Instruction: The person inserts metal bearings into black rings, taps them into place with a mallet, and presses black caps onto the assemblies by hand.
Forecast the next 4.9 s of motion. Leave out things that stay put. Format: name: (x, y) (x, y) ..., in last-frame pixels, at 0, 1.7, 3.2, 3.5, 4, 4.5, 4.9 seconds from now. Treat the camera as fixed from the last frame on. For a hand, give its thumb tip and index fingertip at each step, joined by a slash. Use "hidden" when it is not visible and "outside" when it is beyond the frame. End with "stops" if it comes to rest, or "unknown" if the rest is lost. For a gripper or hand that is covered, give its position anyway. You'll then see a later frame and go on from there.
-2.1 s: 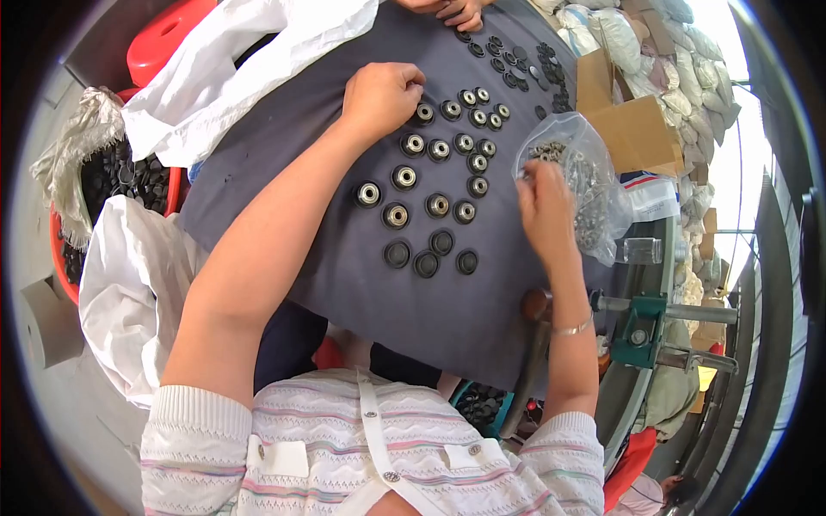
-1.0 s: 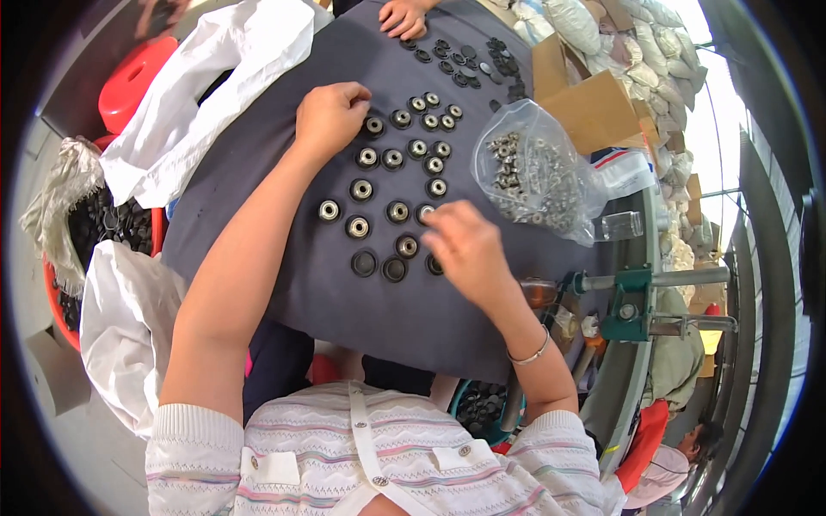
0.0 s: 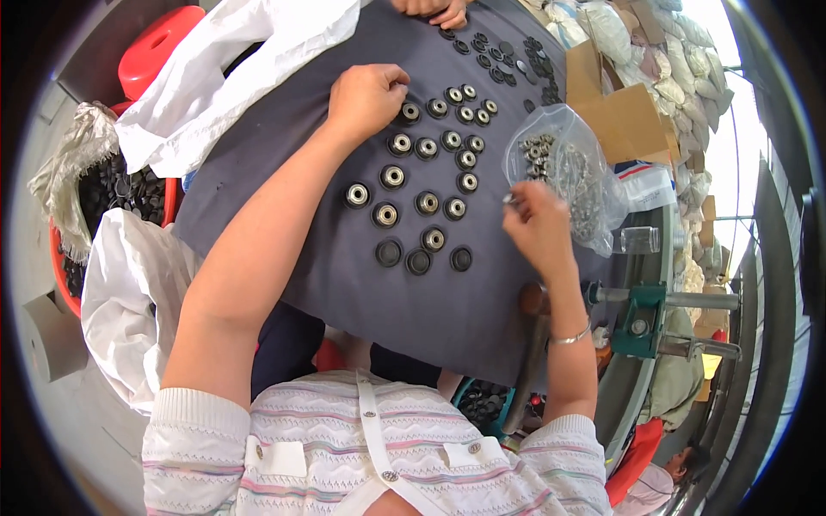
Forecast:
metal bearing: (508, 199) (461, 258) stops
metal bearing: hidden hidden (434, 250) (419, 262) stops
right hand: (514, 206)/(519, 194) (527, 178)/(528, 176) (436, 263)/(435, 243) (423, 271)/(420, 253) (428, 265)/(430, 253) (511, 175)/(518, 176) (507, 173)/(511, 170)

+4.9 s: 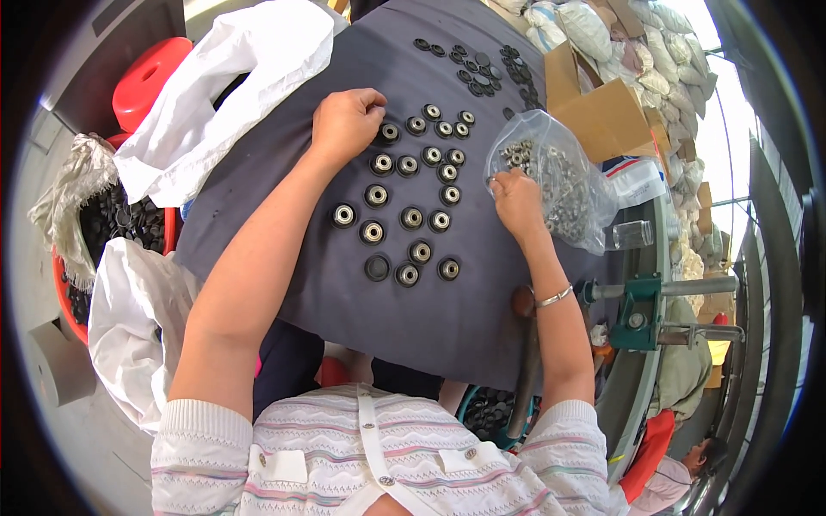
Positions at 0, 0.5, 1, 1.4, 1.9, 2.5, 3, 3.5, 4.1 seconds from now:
amber-headed mallet: (528, 325) (528, 325) (528, 325) (528, 325) (528, 325) (528, 325) (531, 324) (520, 172) (495, 162)
metal bearing: (493, 182) (492, 176) (451, 204) (394, 245) (373, 270) stops
right hand: (493, 183)/(497, 179) (490, 176)/(496, 173) (495, 195)/(500, 186) (411, 250)/(404, 232) (388, 275)/(379, 262) (435, 274)/(432, 253) (522, 343)/(530, 339) (512, 205)/(527, 162) (489, 192)/(499, 150)

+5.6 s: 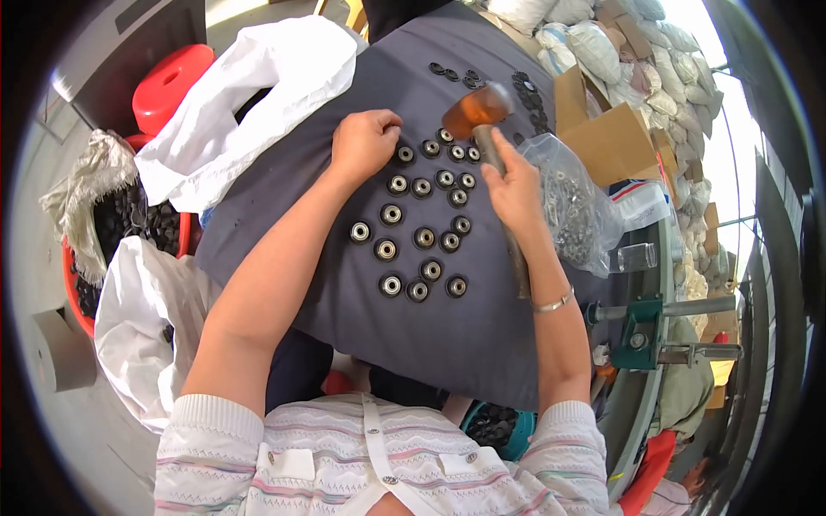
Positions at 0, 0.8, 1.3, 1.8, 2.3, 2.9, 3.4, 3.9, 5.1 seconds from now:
amber-headed mallet: (487, 142) (475, 140) (493, 165) (509, 202) (467, 197) (435, 194) (413, 236) (413, 274) (527, 253)
left hand: (394, 127)/(396, 120) (389, 109)/(391, 107) (391, 103)/(391, 105) (392, 105)/(392, 106) (393, 105)/(390, 106) (394, 101)/(391, 101) (394, 101)/(393, 101) (392, 100)/(392, 101) (387, 102)/(387, 103)
right hand: (484, 167)/(496, 127) (480, 176)/(492, 128) (496, 203)/(509, 154) (509, 237)/(521, 192) (476, 231)/(490, 183) (452, 233)/(449, 181) (443, 273)/(442, 219) (440, 307)/(435, 262) (516, 282)/(533, 238)

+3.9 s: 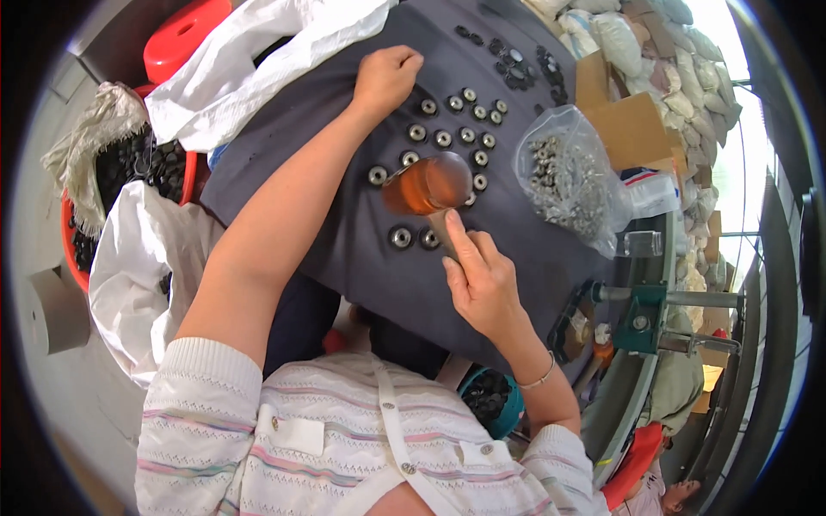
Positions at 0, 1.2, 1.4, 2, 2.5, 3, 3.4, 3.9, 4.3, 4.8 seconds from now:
amber-headed mallet: (440, 217) (550, 211) (520, 205) (533, 249) (475, 260) (453, 266) (550, 292) (566, 287) stops
clear plastic bag of bearings: (568, 178) (568, 178) (568, 178) (568, 178) (568, 178) (568, 178) (568, 178) (627, 221) (602, 199) (585, 184)
left hand: (420, 57)/(419, 59) (414, 59)/(413, 62) (420, 60)/(417, 61) (418, 57)/(415, 57) (420, 55)/(418, 56) (418, 61)/(416, 62) (412, 62)/(412, 65) (400, 109)/(412, 88) (389, 107)/(397, 94) (388, 105)/(394, 99)
right hand: (454, 263)/(456, 214) (530, 246)/(551, 203) (509, 241)/(525, 198) (523, 285)/(542, 241) (472, 298)/(480, 258) (461, 302)/(458, 260) (528, 306)/(548, 283) (530, 200)/(537, 192) (521, 171)/(554, 153) (563, 187)/(570, 176)

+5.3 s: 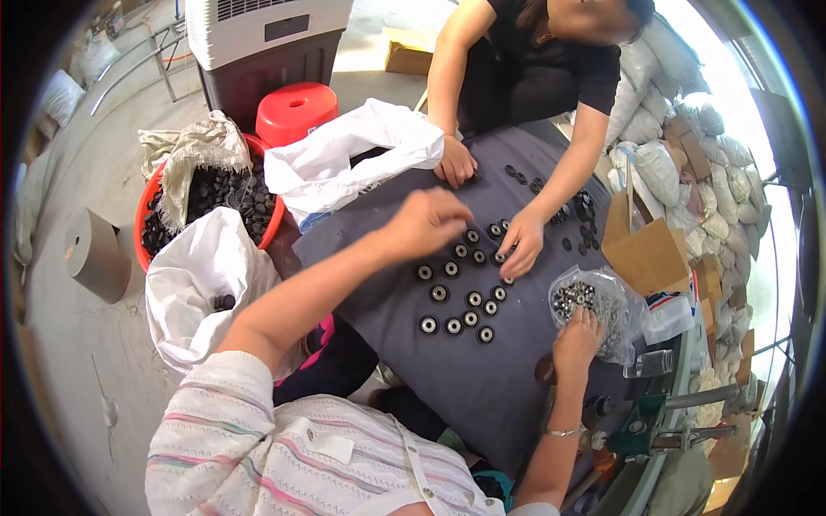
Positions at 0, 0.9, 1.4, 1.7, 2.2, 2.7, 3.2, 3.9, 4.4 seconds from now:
amber-headed mallet: (546, 374) (546, 374) (546, 374) (546, 374) (546, 374) (546, 374) (546, 374) (557, 391) (556, 394)
black ring with bearing: (478, 234) (478, 234) (478, 234) (478, 234) (478, 234) (478, 234) (478, 234) (478, 234) (459, 233)
left hand: (460, 225)/(464, 218) (366, 181)/(374, 183) (350, 189)/(353, 190) (350, 180)/(352, 182) (348, 159)/(347, 149) (353, 174)/(358, 167) (347, 175)/(350, 168) (442, 183)/(452, 172) (447, 225)/(460, 215)
right hand: (565, 328)/(580, 309) (519, 329)/(522, 322) (520, 326)/(523, 319) (519, 329)/(520, 322) (520, 328)/(522, 320) (520, 324)/(523, 317) (520, 326)/(523, 319) (548, 405)/(567, 395) (545, 413)/(547, 408)

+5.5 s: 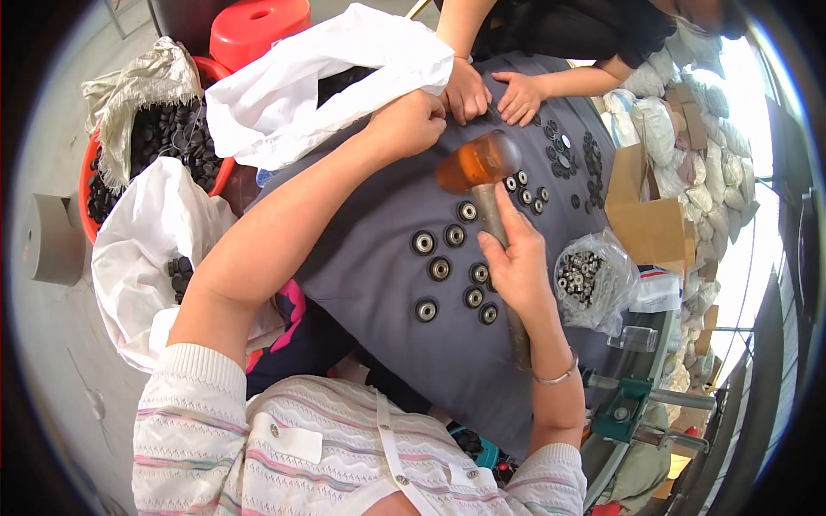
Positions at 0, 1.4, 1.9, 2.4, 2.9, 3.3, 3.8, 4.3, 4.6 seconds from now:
amber-headed mallet: (485, 196) (550, 330) (551, 329) (552, 329) (507, 306) (521, 264) (509, 239) (545, 244) (551, 236)
left hand: (439, 123)/(437, 119) (436, 181)/(451, 169) (444, 173)/(452, 164) (442, 168)/(451, 154) (454, 171)/(454, 154) stops
right hand: (485, 235)/(499, 181) (538, 344)/(556, 330) (544, 340)/(558, 328) (550, 343)/(547, 331) (503, 332)/(524, 297) (515, 291)/(540, 250) (506, 265)/(527, 222) (536, 269)/(565, 229) (538, 258)/(562, 222)

